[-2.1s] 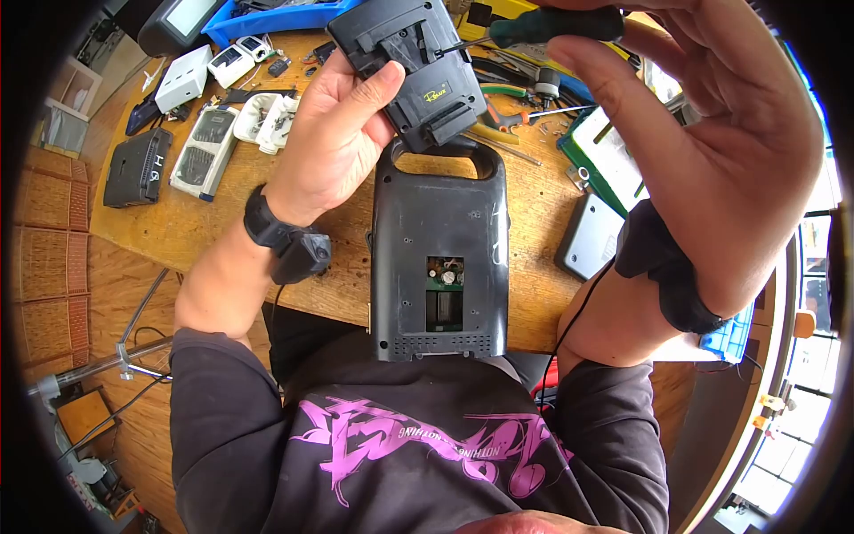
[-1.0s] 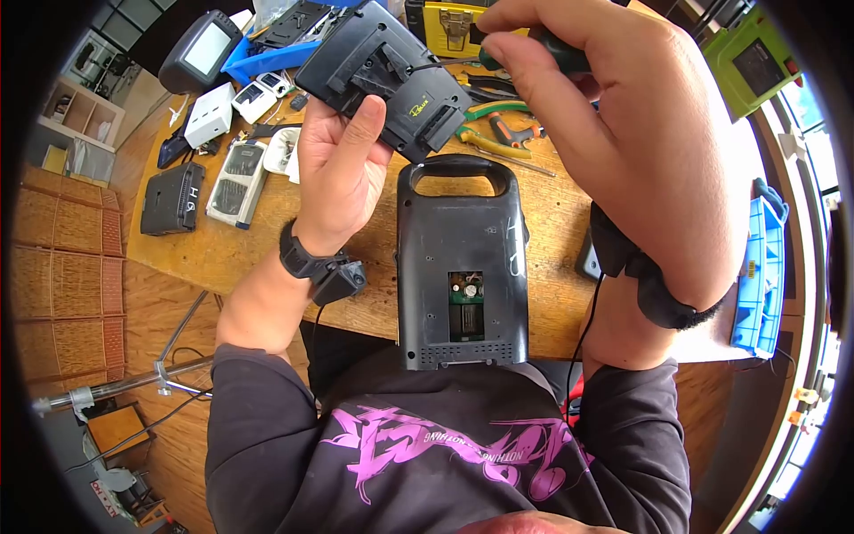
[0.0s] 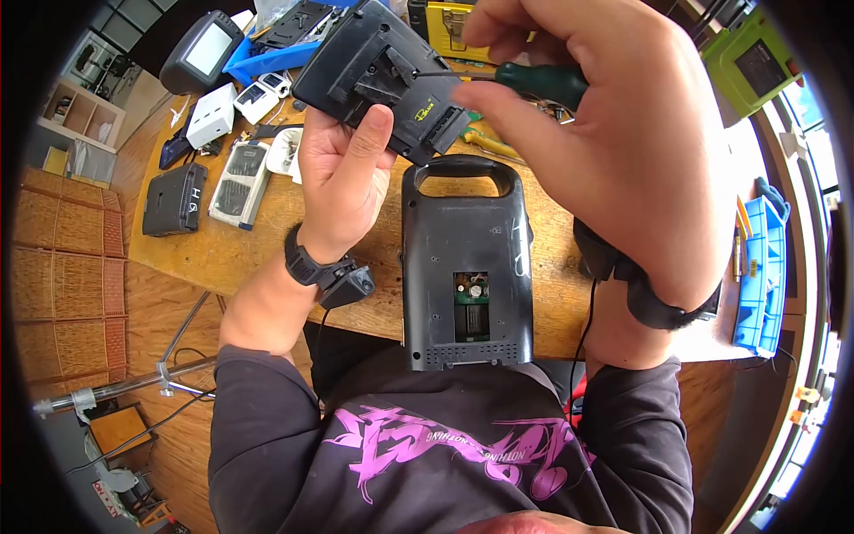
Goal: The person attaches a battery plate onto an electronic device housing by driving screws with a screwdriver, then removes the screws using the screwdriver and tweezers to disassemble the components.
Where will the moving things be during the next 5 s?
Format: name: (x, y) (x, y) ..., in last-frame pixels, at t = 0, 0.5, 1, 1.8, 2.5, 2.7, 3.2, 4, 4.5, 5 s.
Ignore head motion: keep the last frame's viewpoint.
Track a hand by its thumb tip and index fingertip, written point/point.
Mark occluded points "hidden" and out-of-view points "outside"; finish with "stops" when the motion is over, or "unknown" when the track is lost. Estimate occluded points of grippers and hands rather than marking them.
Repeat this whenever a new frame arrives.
green-handled screwdriver: (510, 79) (512, 73) (512, 77) (508, 72) (509, 80) (502, 76) (498, 71) (504, 68) (492, 71) (482, 77)
right hand: (493, 54)/(530, 44) (505, 98)/(521, 55) (499, 77)/(523, 55) (473, 45)/(515, 37) (506, 96)/(528, 77) (507, 93)/(532, 86) (473, 68)/(495, 44) (487, 84)/(500, 46) (485, 90)/(491, 52) (488, 99)/(485, 60)

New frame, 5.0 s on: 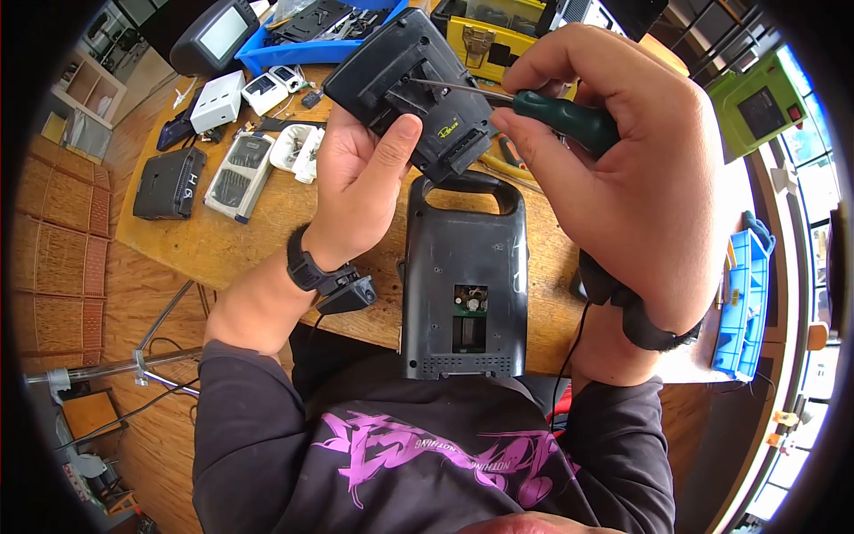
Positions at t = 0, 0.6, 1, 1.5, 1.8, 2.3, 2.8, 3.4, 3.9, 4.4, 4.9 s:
black battery mount plate: (410, 92) (406, 91) (398, 88) (396, 89) (396, 91) (396, 89) (392, 84) stops
green-handled screwdriver: (523, 103) (520, 104) (516, 109) (511, 110) (513, 108) (515, 105) (513, 104) (508, 103) (503, 107) (502, 99) (505, 96)
left hand: (408, 122)/(406, 69) (406, 122)/(401, 72) (414, 129)/(394, 81) (413, 132)/(391, 80) (416, 135)/(395, 81) (413, 132)/(397, 82) (409, 130)/(391, 80) (405, 128)/(386, 90) (407, 129)/(390, 86) (402, 125)/(382, 77) (401, 126)/(381, 78)
right hand: (524, 123)/(530, 88) (519, 125)/(524, 92) (488, 110)/(505, 99) (497, 103)/(510, 84) (489, 107)/(507, 81) (520, 123)/(520, 74) (507, 96)/(517, 77) (500, 105)/(516, 64) (474, 91)/(481, 52) (486, 93)/(492, 54) (478, 90)/(490, 48)

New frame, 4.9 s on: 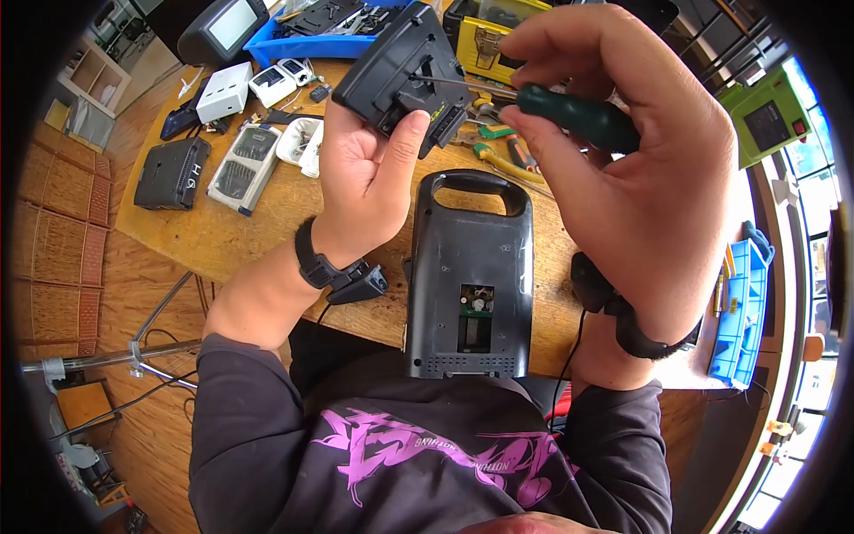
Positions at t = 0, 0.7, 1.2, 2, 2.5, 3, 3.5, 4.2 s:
black battery mount plate: (404, 79) (407, 81) (401, 79) (401, 81) (403, 79) (411, 85) (420, 92) (476, 179)
left hand: (417, 123)/(399, 73) (420, 123)/(401, 72) (415, 120)/(397, 70) (418, 120)/(398, 73) (419, 119)/(398, 70) (422, 115)/(405, 70) (418, 108)/(405, 69) (478, 160)/(472, 97)
right hand: (504, 91)/(517, 51) (507, 96)/(520, 67) (501, 88)/(518, 60) (492, 81)/(513, 73) (514, 72)/(539, 61) (514, 78)/(540, 63) (494, 92)/(548, 99) (728, 81)/(739, 91)

